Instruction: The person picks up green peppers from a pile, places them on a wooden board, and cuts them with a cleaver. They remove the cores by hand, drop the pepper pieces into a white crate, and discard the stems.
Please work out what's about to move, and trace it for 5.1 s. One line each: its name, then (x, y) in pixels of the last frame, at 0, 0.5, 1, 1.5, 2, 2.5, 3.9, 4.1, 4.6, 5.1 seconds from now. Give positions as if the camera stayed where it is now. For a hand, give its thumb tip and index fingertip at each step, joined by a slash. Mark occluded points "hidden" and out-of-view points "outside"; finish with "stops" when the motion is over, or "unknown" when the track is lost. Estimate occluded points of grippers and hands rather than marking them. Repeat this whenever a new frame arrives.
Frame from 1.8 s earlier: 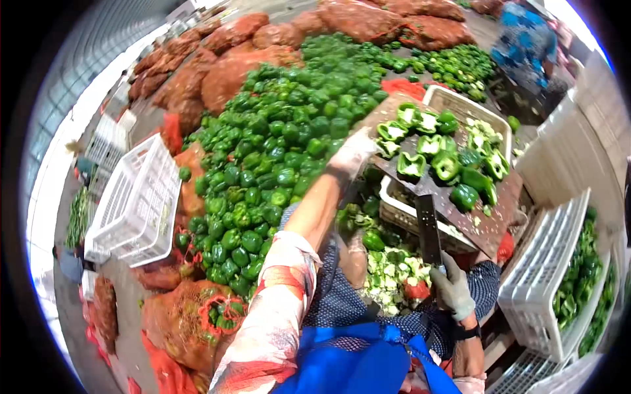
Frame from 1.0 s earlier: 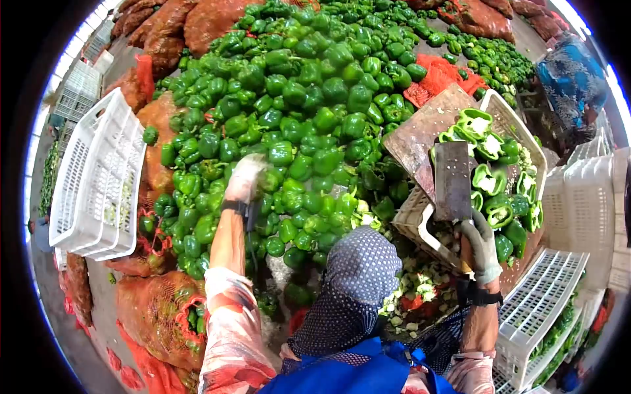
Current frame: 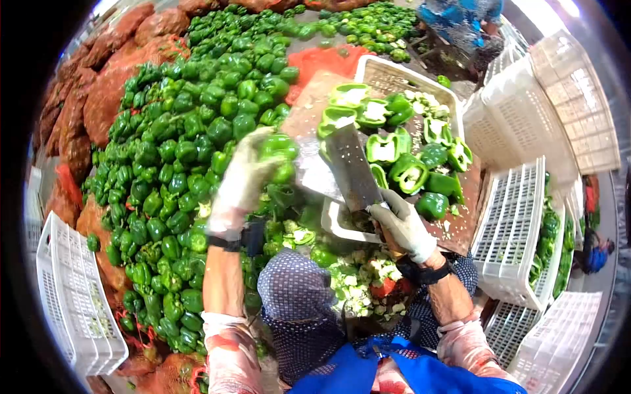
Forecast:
cleaver with wooden handle: (353, 169) (342, 170) (333, 173) (325, 168) (329, 162) (331, 159) (333, 159) (333, 156) (357, 172) (321, 165)
green bell pepper: (278, 150) (309, 157) (308, 160) hidden hidden hidden hidden hidden hidden hidden
green bell pepper: hidden hidden hidden hidden hidden hidden (247, 129) (234, 151) (311, 158) (301, 154)
left hand: (275, 159)/(270, 132) (306, 158)/(299, 132) (306, 174)/(295, 156) (245, 205)/(244, 204) (244, 201)/(232, 193) (249, 152)/(243, 143) (252, 131)/(245, 121) (232, 152)/(225, 134) (307, 168)/(300, 126) (302, 160)/(288, 137)
right hand: (377, 211)/(375, 196) (376, 221)/(374, 187) (355, 208)/(357, 186) (349, 204)/(347, 183) (353, 195)/(350, 179) (356, 195)/(353, 176) (358, 199)/(358, 175) (358, 200)/(356, 172) (379, 208)/(378, 185) (345, 199)/(347, 183)

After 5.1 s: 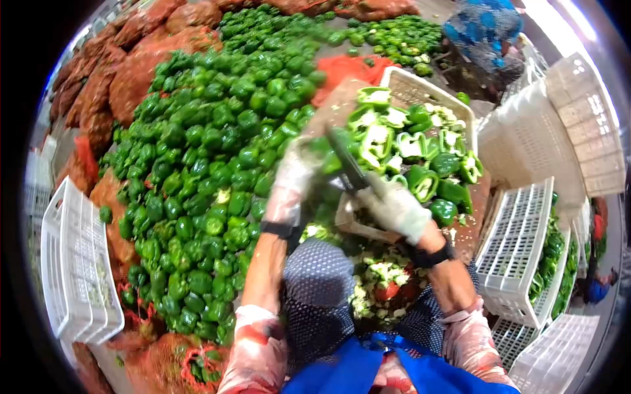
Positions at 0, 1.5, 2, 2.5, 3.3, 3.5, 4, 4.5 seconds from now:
cleaver with wooden handle: (346, 161) (345, 157) (341, 154) (340, 153) (337, 132) (340, 158) (319, 162) (325, 157)
green bell pepper: hidden hidden (229, 159) (235, 173) (320, 149) (312, 151) (334, 129) (334, 129)
left hand: (327, 156)/(317, 134) (243, 138)/(234, 122) (239, 158)/(230, 154) (226, 178)/(227, 160) (320, 158)/(312, 133) (315, 157)/(311, 142) (246, 202)/(248, 194) (184, 278)/(179, 276)
right hand: (365, 193)/(368, 180) (366, 185)/(364, 176) (364, 184)/(360, 170) (364, 184)/(360, 172) (363, 195)/(366, 163) (361, 186)/(361, 172) (344, 185)/(344, 173) (347, 182)/(348, 170)

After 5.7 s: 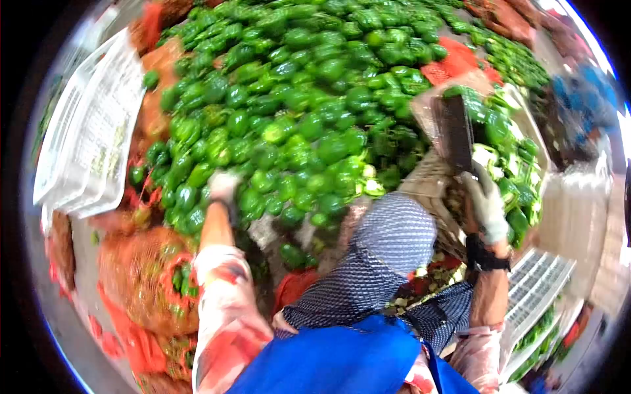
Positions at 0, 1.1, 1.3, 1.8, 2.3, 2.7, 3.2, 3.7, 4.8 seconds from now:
cleaver with wooden handle: (456, 138) (510, 288) (506, 297) (521, 294) (506, 277) (536, 270) (550, 257) (529, 239) (532, 254)
large green bell pepper: hidden (465, 205) (516, 269) (511, 260) (508, 243) (503, 250) (507, 254) (502, 253) (507, 256)
left hand: (231, 183)/(238, 177) (464, 226)/(473, 165) (516, 279)/(530, 244) (507, 268)/(522, 241) (494, 261)/(510, 235) (496, 265)/(508, 235) (500, 266)/(512, 237) (497, 264)/(510, 233) (505, 273)/(514, 239)
right hand: (465, 175)/(464, 163) (493, 319)/(502, 306) (489, 327)/(498, 317) (505, 325)/(515, 311) (494, 307)/(498, 298) (529, 289)/(530, 277) (545, 278)/(540, 267) (526, 259)/(525, 255) (469, 382)/(468, 371)

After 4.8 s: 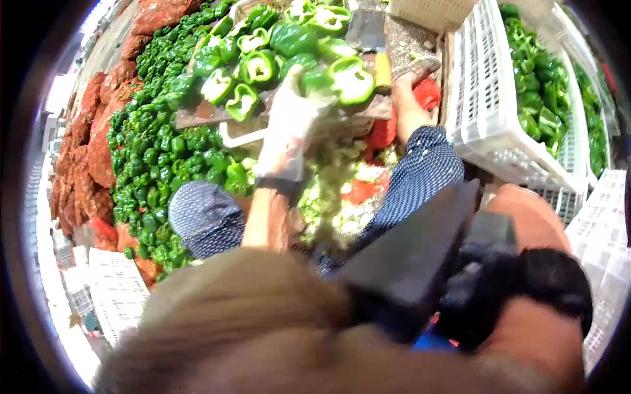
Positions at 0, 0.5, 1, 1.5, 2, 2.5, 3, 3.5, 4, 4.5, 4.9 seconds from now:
large green bell pepper: (315, 84) (320, 80) (301, 93) (276, 144) (267, 171) (256, 176) (277, 161) (274, 157) (263, 168) (316, 171) hidden
left hand: (334, 94)/(306, 66) (337, 87)/(314, 61) (299, 92)/(292, 82) (275, 159)/(262, 121) (291, 203)/(262, 150) (235, 177)/(249, 149) (257, 171)/(258, 144) (269, 178)/(263, 150) (229, 165)/(258, 149) (213, 177)/(257, 146) (247, 158)/(274, 147)
right hand: (277, 283)/(270, 263) (276, 301)/(262, 280) (277, 183)/(264, 164) (298, 176)/(288, 144) (283, 206)/(280, 160) (281, 203)/(279, 184) (276, 206)/(278, 191) (286, 180)/(292, 173) (290, 214)/(271, 180) (325, 174)/(321, 154) (416, 75)/(415, 62)

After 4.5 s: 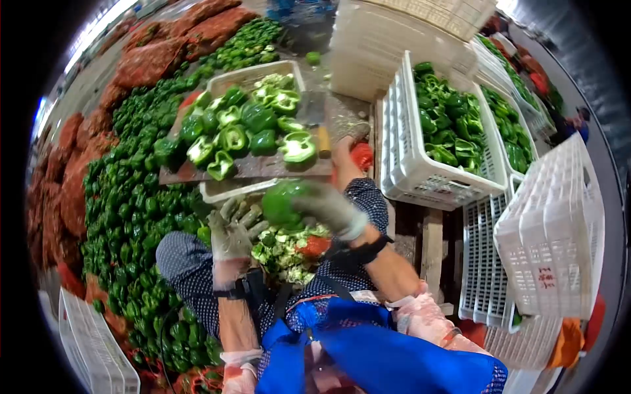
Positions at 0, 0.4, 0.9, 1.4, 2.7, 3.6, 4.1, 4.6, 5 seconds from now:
green pepper half: (299, 149) (299, 149) (291, 150) (254, 215) (227, 222) (247, 201) (285, 180) (479, 120) (479, 120)
green pepper piece: (291, 125) (291, 125) (291, 125) (291, 125) (291, 125) (291, 125) (291, 125) (291, 125) (273, 160)
left hand: (207, 212)/(237, 197) (231, 203)/(249, 198) (237, 204)/(251, 200) (233, 206)/(253, 197) (194, 212)/(229, 192) (227, 220)/(229, 196) (213, 207)/(240, 184) (223, 204)/(249, 193) (225, 201)/(246, 192)
right hand: (291, 203)/(286, 194) (342, 136)/(342, 128) (277, 155)/(298, 145) (252, 223)/(254, 203) (253, 227)/(250, 213) (256, 221)/(250, 197) (290, 189)/(286, 177) (303, 127)/(307, 114) (272, 173)/(276, 165)

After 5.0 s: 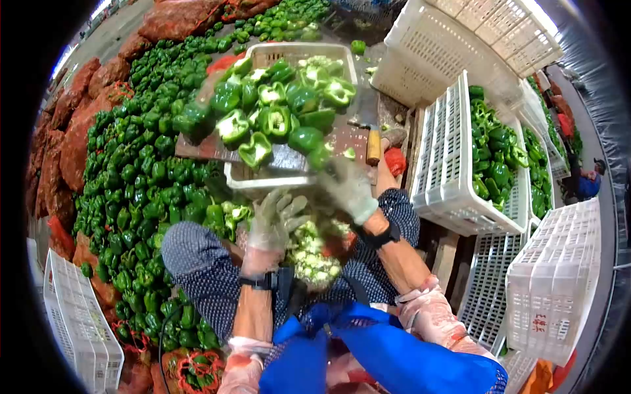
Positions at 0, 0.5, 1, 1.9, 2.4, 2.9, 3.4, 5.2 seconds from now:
green pepper piece: (319, 158) (293, 207) (293, 219) (287, 224) (299, 213) (502, 150) hidden hidden
green pepper piece: (317, 119) (317, 119) (317, 119) (317, 119) (317, 119) (317, 119) (315, 116) (303, 211)
left hand: (263, 198)/(286, 188) (271, 210)/(296, 194) (270, 211)/(302, 200) (286, 220)/(291, 199) (268, 211)/(299, 191) (260, 209)/(293, 190) (268, 201)/(286, 193) (299, 216)/(302, 190)
right hand: (320, 174)/(323, 165) (297, 240)/(287, 211) (289, 246)/(287, 228) (292, 235)/(299, 227) (308, 238)/(306, 220) (484, 175)/(474, 178) (328, 124)/(329, 114) (302, 231)/(304, 202)

